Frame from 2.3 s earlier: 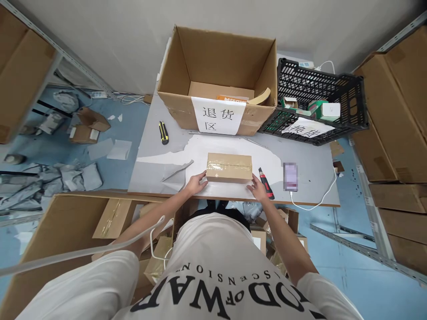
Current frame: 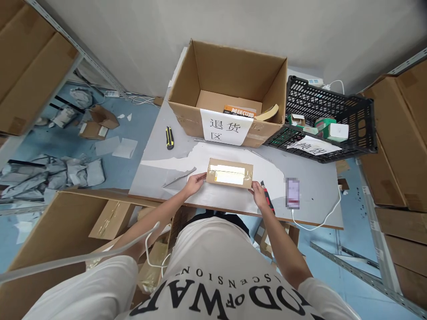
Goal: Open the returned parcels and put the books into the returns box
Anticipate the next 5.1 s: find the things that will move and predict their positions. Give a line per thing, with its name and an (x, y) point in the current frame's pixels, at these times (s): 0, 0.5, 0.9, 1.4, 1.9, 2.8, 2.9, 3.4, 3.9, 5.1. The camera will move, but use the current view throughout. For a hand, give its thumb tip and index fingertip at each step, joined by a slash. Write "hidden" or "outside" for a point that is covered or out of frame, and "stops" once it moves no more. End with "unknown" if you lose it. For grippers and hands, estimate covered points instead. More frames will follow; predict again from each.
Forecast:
small taped cardboard parcel: (230, 173) (230, 173) (227, 182) (228, 180) (227, 179) (227, 177) (227, 176) (226, 175) (226, 176) (230, 174)
red and black utility knife: (268, 196) (268, 196) (268, 196) (268, 196) (268, 196) (267, 176) (254, 170) (220, 173) (239, 176) (259, 189)
left hand: (207, 180)/(209, 173) (211, 183)/(211, 177) (208, 176)/(207, 179) (205, 192)/(206, 181) (206, 183)/(207, 180) (213, 181)/(209, 178) (213, 180)/(209, 177) (212, 178)/(210, 172) (211, 179)/(209, 175) (225, 188)/(220, 164)
right hand: (252, 184)/(249, 184) (245, 188)/(246, 183) (246, 186)/(247, 192) (247, 195)/(246, 186) (246, 191)/(244, 188) (266, 188)/(268, 178) (256, 182)/(255, 169) (228, 177)/(218, 171) (250, 179)/(235, 176) (260, 193)/(262, 183)

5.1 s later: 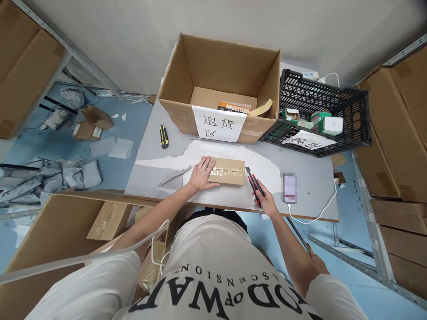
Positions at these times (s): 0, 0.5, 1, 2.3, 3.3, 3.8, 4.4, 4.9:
red and black utility knife: (255, 185) (258, 191) (257, 203) (239, 157) (243, 189) (245, 161) (250, 183) (250, 186)
left hand: (220, 185)/(214, 161) (221, 188)/(215, 164) (220, 189)/(215, 164) (208, 195)/(205, 193) (208, 161)/(208, 155) (202, 182)/(196, 181) (216, 189)/(215, 158) (218, 188)/(216, 159)
right hand: (256, 190)/(258, 179) (259, 197)/(258, 185) (263, 209)/(260, 198) (240, 156)/(241, 156) (244, 190)/(243, 188) (246, 161)/(247, 161) (250, 187)/(252, 179) (251, 191)/(254, 180)

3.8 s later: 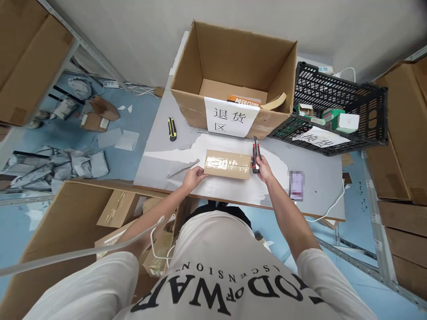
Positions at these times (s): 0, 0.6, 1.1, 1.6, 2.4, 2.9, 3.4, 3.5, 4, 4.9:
red and black utility knife: (256, 156) (265, 178) (264, 180) (265, 183) (276, 191) (265, 185) (263, 193) stops
left hand: (210, 175)/(204, 174) (224, 182)/(224, 151) (226, 181)/(225, 153) (226, 179)/(226, 151) (227, 178)/(226, 152) (218, 178)/(225, 173) (216, 177)/(225, 171) (217, 176)/(225, 171) (218, 175)/(225, 170) (216, 177)/(218, 158)
right hand: (256, 156)/(256, 156) (259, 182)/(260, 175) (259, 186)/(262, 175) (262, 189)/(261, 178) (271, 196)/(273, 187) (261, 195)/(263, 183) (237, 165)/(234, 157) (238, 160)/(235, 156) (236, 153)/(238, 153) (233, 149)/(230, 141)

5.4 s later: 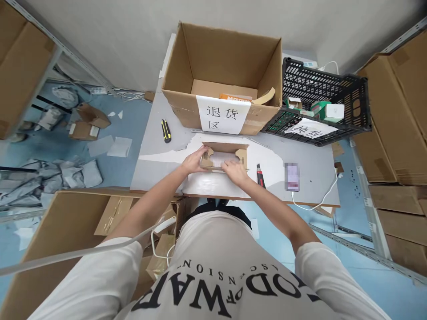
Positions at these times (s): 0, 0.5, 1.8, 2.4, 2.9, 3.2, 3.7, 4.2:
small taped cardboard parcel: (224, 159) (224, 162) (225, 169) (226, 167) (228, 160) (227, 159) (217, 172) (217, 172)
book with American flag cover: hidden hidden (222, 165) (221, 164) (224, 155) (244, 144) (232, 152) (236, 165)
translucent white wrapping sheet: (222, 159) (222, 159) (220, 164) (219, 164) (222, 154) (239, 145) (227, 153) (233, 163)
left hand: (208, 172)/(209, 150) (209, 166)/(212, 158) (216, 180)/(206, 151) (216, 179)/(207, 150) (219, 171)/(205, 144) (221, 168)/(206, 149) (226, 158)/(228, 163) (223, 165)/(227, 162)
right hand: (225, 171)/(223, 170) (228, 170)/(226, 170) (233, 175)/(229, 163) (227, 172)/(227, 172) (239, 157)/(240, 155) (265, 147)/(266, 146) (224, 190)/(222, 175) (256, 168)/(250, 162)

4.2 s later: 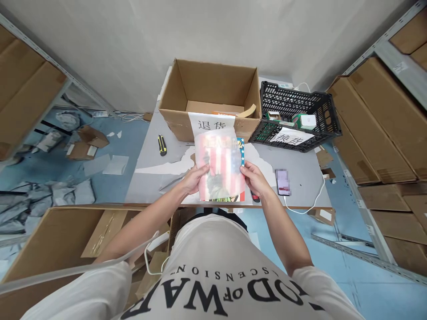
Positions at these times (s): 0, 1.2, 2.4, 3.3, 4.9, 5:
book with American flag cover: (222, 167) (236, 167) (235, 166) (232, 160) (231, 160) (228, 154)
translucent white wrapping sheet: (218, 164) hidden (169, 180) stops
right hand: (239, 167)/(235, 164) (250, 166)/(247, 164) (248, 139)/(248, 135) unknown

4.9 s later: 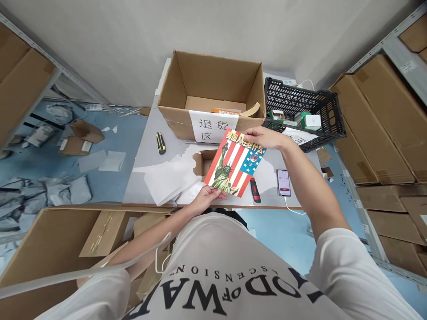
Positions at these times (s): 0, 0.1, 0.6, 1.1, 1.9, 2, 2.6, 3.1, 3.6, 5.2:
small taped cardboard parcel: (206, 164) (206, 164) (206, 164) (206, 164) (221, 170) (222, 169) (221, 171) (220, 171) (216, 170) (220, 172)
red and black utility knife: (255, 189) (255, 189) (255, 189) (255, 189) (255, 189) (255, 189) (255, 189) (255, 189) (249, 161) (265, 174)
book with American flag cover: (235, 163) (233, 157) (235, 101) (240, 112) (250, 110) stops
left hand: (222, 191)/(225, 193) (219, 185)/(222, 188) (193, 170)/(193, 169) (197, 180)/(193, 178) (202, 179)/(203, 176) (200, 180)/(203, 176) (205, 184)/(199, 177) (209, 179)/(199, 174) stops
right hand: (240, 139)/(243, 144) (237, 135)/(242, 138) (240, 96)/(240, 95) (239, 117)/(238, 112) (240, 177)/(238, 179) (242, 178)/(238, 177) (242, 180)/(242, 183) (241, 176)/(240, 182) (253, 171)/(253, 160) (267, 183)/(269, 173)

